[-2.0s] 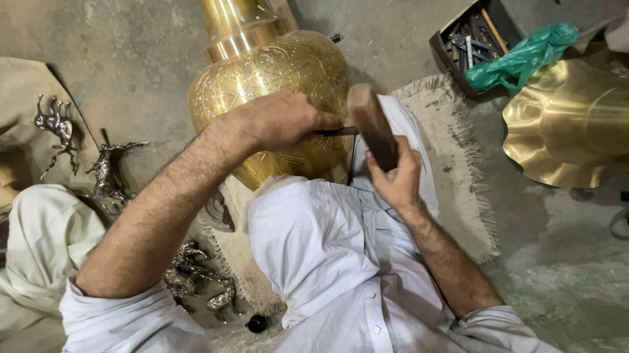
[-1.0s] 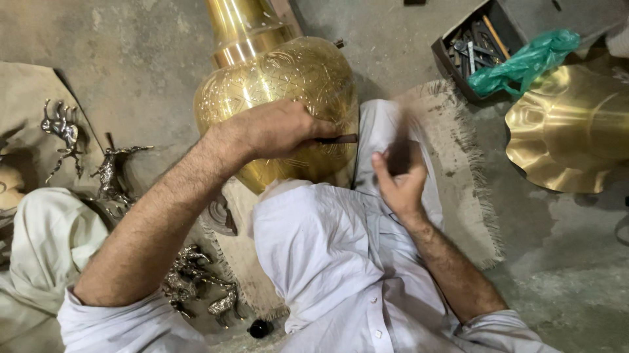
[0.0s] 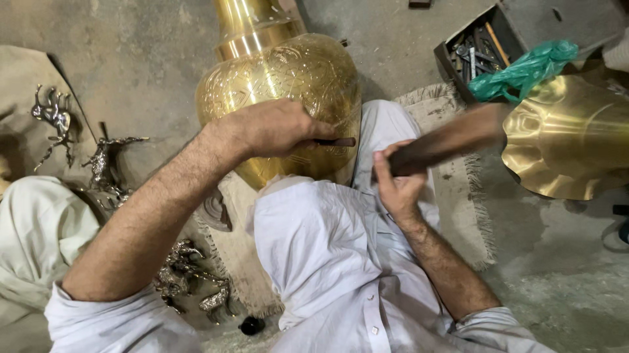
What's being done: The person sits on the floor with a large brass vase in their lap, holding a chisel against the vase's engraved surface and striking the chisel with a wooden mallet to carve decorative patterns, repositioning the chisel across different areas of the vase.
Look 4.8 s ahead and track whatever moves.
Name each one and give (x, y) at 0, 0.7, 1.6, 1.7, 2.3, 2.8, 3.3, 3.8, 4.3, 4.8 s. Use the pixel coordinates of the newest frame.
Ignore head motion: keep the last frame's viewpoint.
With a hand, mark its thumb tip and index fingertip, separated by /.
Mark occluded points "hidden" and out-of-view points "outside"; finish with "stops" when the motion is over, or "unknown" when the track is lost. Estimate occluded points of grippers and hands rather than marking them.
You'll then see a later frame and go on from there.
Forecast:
small dark metal chisel: (334, 142) (332, 144) (298, 118) (302, 116) (238, 101) (254, 128) (301, 120) (312, 133) (314, 111) (320, 112)
flat wooden mallet stick: (442, 141) (439, 139) (410, 131) (378, 126) (449, 94) (404, 133) (393, 124) (404, 122) (402, 106) (393, 110)
left hand: (314, 146)/(343, 138) (312, 145)/(344, 140) (295, 138)/(304, 112) (297, 139)/(307, 111) (252, 119)/(254, 105) (262, 141)/(259, 123) (301, 138)/(307, 113) (300, 145)/(319, 121) (309, 131)/(319, 106) (310, 130)/(322, 107)
right hand: (366, 137)/(380, 134) (367, 139)/(381, 132) (361, 158)/(373, 143) (363, 164)/(375, 147) (400, 147)/(423, 123) (370, 149)/(382, 135) (367, 161)/(376, 139) (396, 153)/(412, 130) (399, 143)/(422, 123) (398, 140)/(415, 115)

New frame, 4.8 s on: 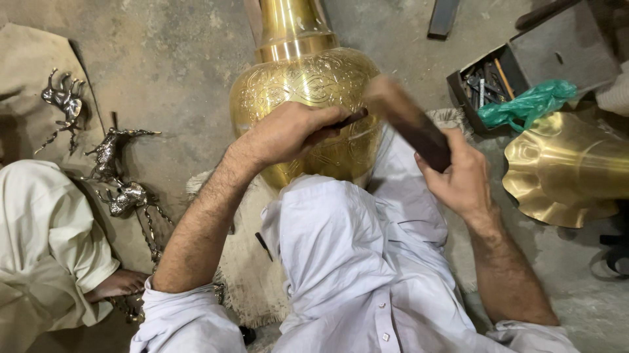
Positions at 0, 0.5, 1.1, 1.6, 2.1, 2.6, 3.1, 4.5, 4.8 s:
small dark metal chisel: (347, 120) (232, 130) (233, 163) (234, 145) (242, 132) (246, 128) (263, 110) (353, 105) (353, 106)
flat wooden mallet stick: (413, 126) (443, 151) (412, 158) (408, 154) (408, 156) (408, 154) (414, 154) (401, 124) (462, 100)
left hand: (335, 136)/(349, 116) (251, 136)/(242, 117) (246, 161)/(235, 145) (246, 147)/(236, 130) (256, 135)/(246, 116) (260, 133)/(250, 114) (275, 123)/(268, 102) (333, 121)/(360, 104) (334, 122)/(359, 105)
right hand: (416, 153)/(434, 132) (402, 167)/(415, 153) (379, 161)/(387, 154) (375, 158)/(385, 152) (373, 157)/(382, 153) (374, 157)/(383, 153) (383, 156)/(388, 151) (407, 159)/(420, 116) (420, 148)/(459, 108)

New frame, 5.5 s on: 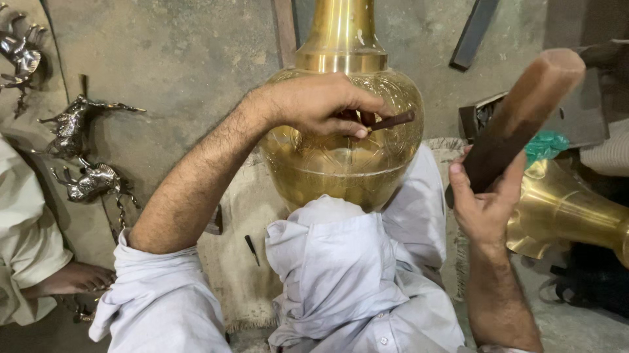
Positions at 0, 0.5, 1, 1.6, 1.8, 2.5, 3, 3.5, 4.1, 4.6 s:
small dark metal chisel: (389, 122) (388, 120) (385, 115) (376, 106) (375, 104) (359, 97) (357, 96) (368, 96) (363, 93) (350, 92)
flat wooden mallet stick: (511, 126) (492, 123) (454, 128) (474, 99) (452, 94) (434, 78) (475, 42) (482, 45) (441, 36) (435, 21)
left hand: (368, 139)/(398, 117) (365, 137)/(395, 114) (364, 136)/(391, 110) (360, 129)/(378, 99) (359, 127)/(376, 96) (350, 123)/(360, 87) (350, 121)/(361, 87) (357, 123)/(370, 88) (355, 120)/(363, 87) (349, 121)/(348, 88)
right hand: (455, 165)/(499, 136) (454, 157)/(490, 120) (456, 153)/(486, 119) (462, 131)/(497, 85) (461, 125)/(488, 81) (460, 102)/(478, 50) (476, 84)/(500, 25) (444, 95)/(464, 64) (449, 69)/(461, 41) (445, 59)/(452, 21)

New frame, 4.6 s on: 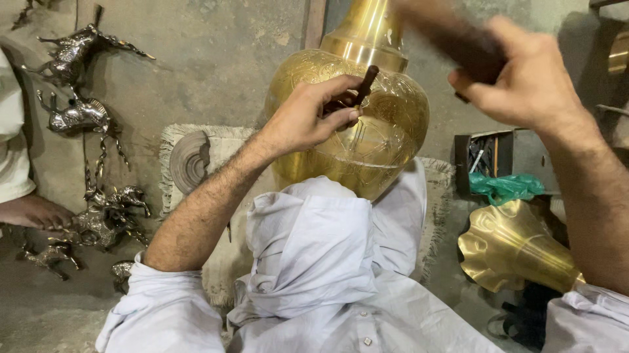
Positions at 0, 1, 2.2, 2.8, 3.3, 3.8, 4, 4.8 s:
small dark metal chisel: (365, 87) (354, 86) (337, 95) (325, 101) (319, 106) (320, 107) (323, 106) (343, 102)
flat wooden mallet stick: (457, 41) (481, 49) (419, 11) (370, 39) (335, 49) (327, 28) (339, 58) (400, 59)
left hand: (357, 115)/(364, 83) (352, 112)/(354, 82) (346, 114)/(341, 89) (338, 119)/(328, 98) (333, 121)/(322, 99) (336, 122)/(325, 104) (337, 122)/(327, 102) (348, 123)/(340, 101)
right hand: (458, 79)/(472, 46) (440, 61)/(452, 9) (420, 53)/(423, 17) (392, 62)/(385, 19) (374, 58)/(360, 24) (362, 57)/(358, 22) (382, 60)/(368, 35) (406, 73)/(413, 44)

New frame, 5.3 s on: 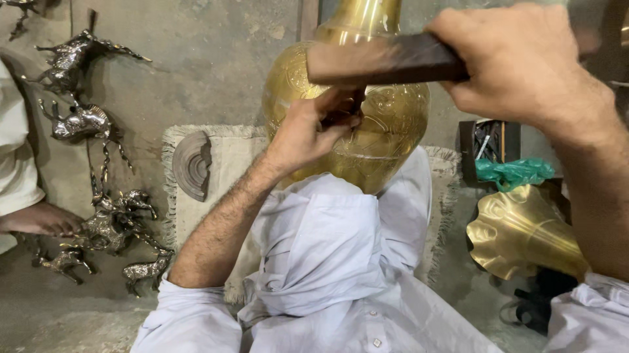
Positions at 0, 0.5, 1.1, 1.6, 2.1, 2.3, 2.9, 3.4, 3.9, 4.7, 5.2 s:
small dark metal chisel: (358, 103) (370, 97) (369, 113) (373, 112) (372, 114) (374, 114) (371, 114) (371, 116) (364, 119) (313, 87) (302, 111)
flat wooden mallet stick: (423, 58) (453, 50) (435, 92) (468, 80) (486, 68) (494, 67) (452, 86) (449, 82) (434, 105) (532, 47) (395, 51)
left hand: (355, 121)/(357, 97) (360, 121)/(369, 92) (362, 129)/(375, 102) (362, 134)/(379, 104) (362, 132)/(377, 105) (362, 133)/(381, 105) (360, 135)/(376, 106) (360, 135)/(375, 110) (358, 137)/(370, 109) (323, 107)/(317, 86) (320, 117)/(306, 107)
right hand: (437, 74)/(441, 35) (444, 85)/(457, 53) (444, 104)/(455, 80) (449, 113)/(462, 96) (446, 116)/(471, 93) (445, 116)/(469, 89) (443, 117)/(460, 93) (449, 121)/(456, 95) (449, 115)/(459, 89) (458, 113)/(483, 76) (441, 48)/(434, 28)

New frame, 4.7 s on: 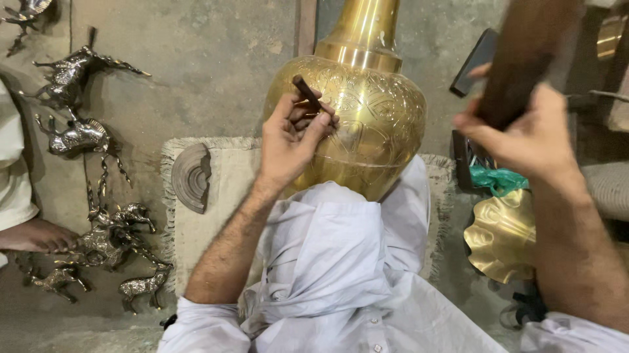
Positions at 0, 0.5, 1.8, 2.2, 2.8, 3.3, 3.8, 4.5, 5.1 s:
small dark metal chisel: (313, 100) (303, 123) (310, 116) (317, 110) (321, 101) (329, 97) (346, 99) (359, 97) (371, 100)
flat wooden mallet stick: (521, 61) (393, 65) (297, 81) (309, 72) (307, 25) (350, 48) (380, 56) (417, 66) (478, 56)
left hand: (324, 119)/(318, 99) (321, 128)/(307, 119) (324, 126)/(312, 116) (327, 122)/(317, 111) (334, 119)/(328, 111) (337, 118)/(333, 102) (348, 119)/(345, 101) (355, 122)/(358, 95) (360, 126)/(370, 101)
right hand: (455, 123)/(477, 88) (437, 62)/(430, 44) (309, 73)/(311, 53) (339, 58)/(324, 39) (376, 58)/(359, 32) (399, 61)/(386, 27) (414, 68)/(414, 32) (439, 88)/(448, 55) (445, 104)/(468, 76)

